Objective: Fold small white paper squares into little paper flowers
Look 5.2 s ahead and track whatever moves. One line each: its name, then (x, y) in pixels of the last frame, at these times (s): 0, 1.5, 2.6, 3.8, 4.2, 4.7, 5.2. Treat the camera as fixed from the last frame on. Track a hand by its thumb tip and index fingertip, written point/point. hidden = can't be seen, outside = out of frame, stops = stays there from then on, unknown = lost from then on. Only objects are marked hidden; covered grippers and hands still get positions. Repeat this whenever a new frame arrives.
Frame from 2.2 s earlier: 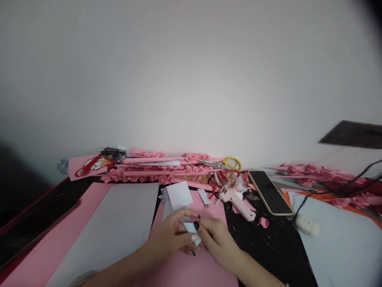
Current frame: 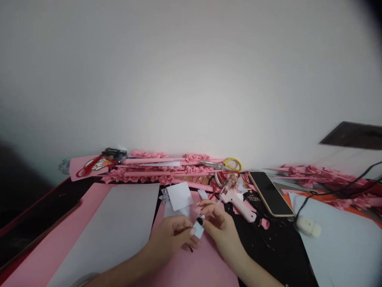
left hand: (197, 228)/(195, 235) (197, 223)/(196, 228) (196, 228)/(198, 235) (194, 228)/(197, 234) (194, 224)/(197, 234) (193, 226)/(193, 225) (194, 229)/(191, 234)
right hand: (201, 218)/(200, 216) (204, 225)/(190, 213) (200, 216)/(206, 231) (198, 224)/(204, 238) (199, 221)/(207, 235) (202, 220)/(209, 234) (200, 223)/(207, 237)

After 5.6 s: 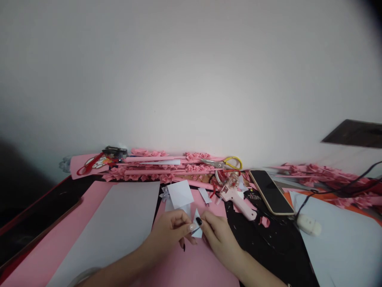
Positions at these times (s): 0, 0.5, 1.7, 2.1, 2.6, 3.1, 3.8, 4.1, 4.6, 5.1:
small folded white paper: (197, 225) (199, 224) (199, 237) (201, 237) (202, 223) (195, 223) (196, 217) (194, 218) stops
left hand: (198, 224)/(192, 230) (198, 230)/(193, 219) (195, 245)/(192, 226) (200, 239)/(193, 225) (194, 217)/(193, 217) (193, 215)/(194, 209) (195, 219)/(194, 212) (196, 217)/(199, 218) (193, 215)/(198, 214) (196, 223)/(197, 218)
right hand: (200, 219)/(207, 233) (203, 218)/(208, 231) (193, 231)/(197, 251) (197, 222)/(202, 245) (204, 214)/(206, 227) (199, 221)/(195, 222) (201, 216)/(197, 231) (204, 219)/(194, 212) (205, 230)/(191, 217) (207, 223)/(197, 213)

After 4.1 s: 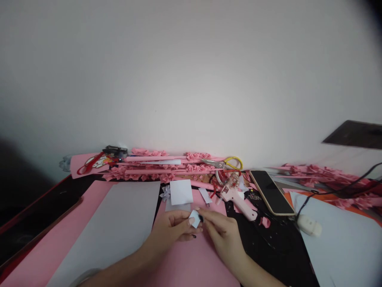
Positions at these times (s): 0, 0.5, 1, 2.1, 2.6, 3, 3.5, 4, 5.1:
small folded white paper: (195, 218) (193, 219) (193, 220) (195, 228) (196, 219) (196, 229) (193, 218) (195, 217) (197, 217)
left hand: (196, 218)/(200, 218) (194, 216)/(199, 214) (197, 223)/(197, 219) (196, 227)/(197, 223) (193, 219)/(193, 213) (197, 231)/(197, 220) (193, 218)/(193, 216) (194, 220)/(199, 213) (195, 223)/(201, 215)
right hand: (205, 219)/(195, 212) (206, 231)/(192, 218) (208, 223)/(198, 213) (198, 222)/(211, 238) (201, 217)/(203, 224) (201, 224)/(205, 236) (203, 222)/(201, 225) (203, 222)/(197, 213) (204, 221)/(196, 214)

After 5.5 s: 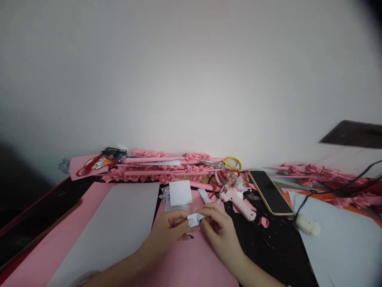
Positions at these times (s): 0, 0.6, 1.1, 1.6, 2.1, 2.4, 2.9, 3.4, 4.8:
small folded white paper: (195, 219) (192, 219) (191, 221) (193, 221) (192, 223) (191, 222) (190, 221) (191, 223) (196, 231)
left hand: (195, 219)/(198, 215) (194, 217)/(196, 217) (195, 220)/(199, 217) (195, 220)/(196, 223) (195, 219)/(198, 217) (193, 216)/(197, 215) (193, 217)/(195, 216) (195, 221)/(195, 218) (195, 229)/(194, 219)
right hand: (204, 219)/(195, 213) (203, 226)/(193, 214) (201, 229)/(192, 216) (203, 225)/(194, 215) (202, 224)/(193, 221) (203, 231)/(192, 221) (204, 233)/(191, 219) (205, 227)/(195, 219) (199, 222)/(207, 241)

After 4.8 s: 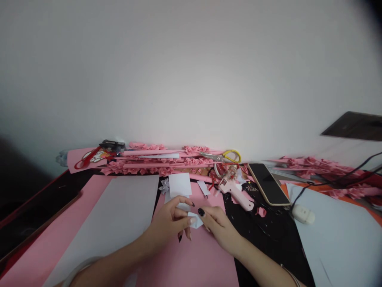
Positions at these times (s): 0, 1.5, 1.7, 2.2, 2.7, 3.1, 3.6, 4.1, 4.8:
small folded white paper: (195, 221) (192, 214) (190, 216) (191, 214) (195, 210) (194, 217) stops
left hand: (195, 219)/(193, 209) (189, 218)/(197, 205) (188, 218)/(195, 205) (187, 212)/(196, 205) (191, 214)/(197, 204) (192, 207)/(190, 235) (195, 212)/(194, 234) (195, 214)/(193, 234) (195, 214)/(191, 236)
right hand: (198, 212)/(206, 230) (199, 224)/(204, 231) (199, 227)/(203, 232) (199, 226)/(203, 231) (201, 211)/(204, 222) (197, 215)/(203, 230) stops

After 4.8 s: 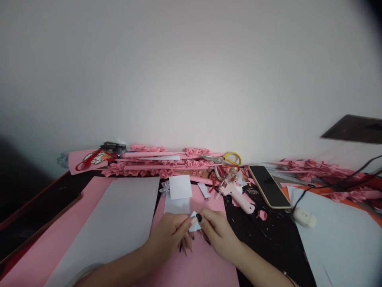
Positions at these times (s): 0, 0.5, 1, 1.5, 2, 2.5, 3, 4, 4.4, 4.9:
left hand: (195, 217)/(192, 239) (199, 228)/(197, 239) (199, 225)/(195, 240) (197, 219)/(195, 238) (197, 224)/(190, 243) (189, 233)/(182, 246) (193, 235)/(190, 245) (190, 216)/(188, 232) (190, 217)/(191, 230) (193, 215)/(197, 222)
right hand: (198, 217)/(204, 233) (198, 217)/(204, 233) (198, 219)/(204, 236) (199, 216)/(205, 232) (199, 217)/(209, 232) (197, 224)/(208, 233) (197, 219)/(205, 233) (200, 221)/(197, 213) (201, 221)/(193, 210) (203, 214)/(192, 210)

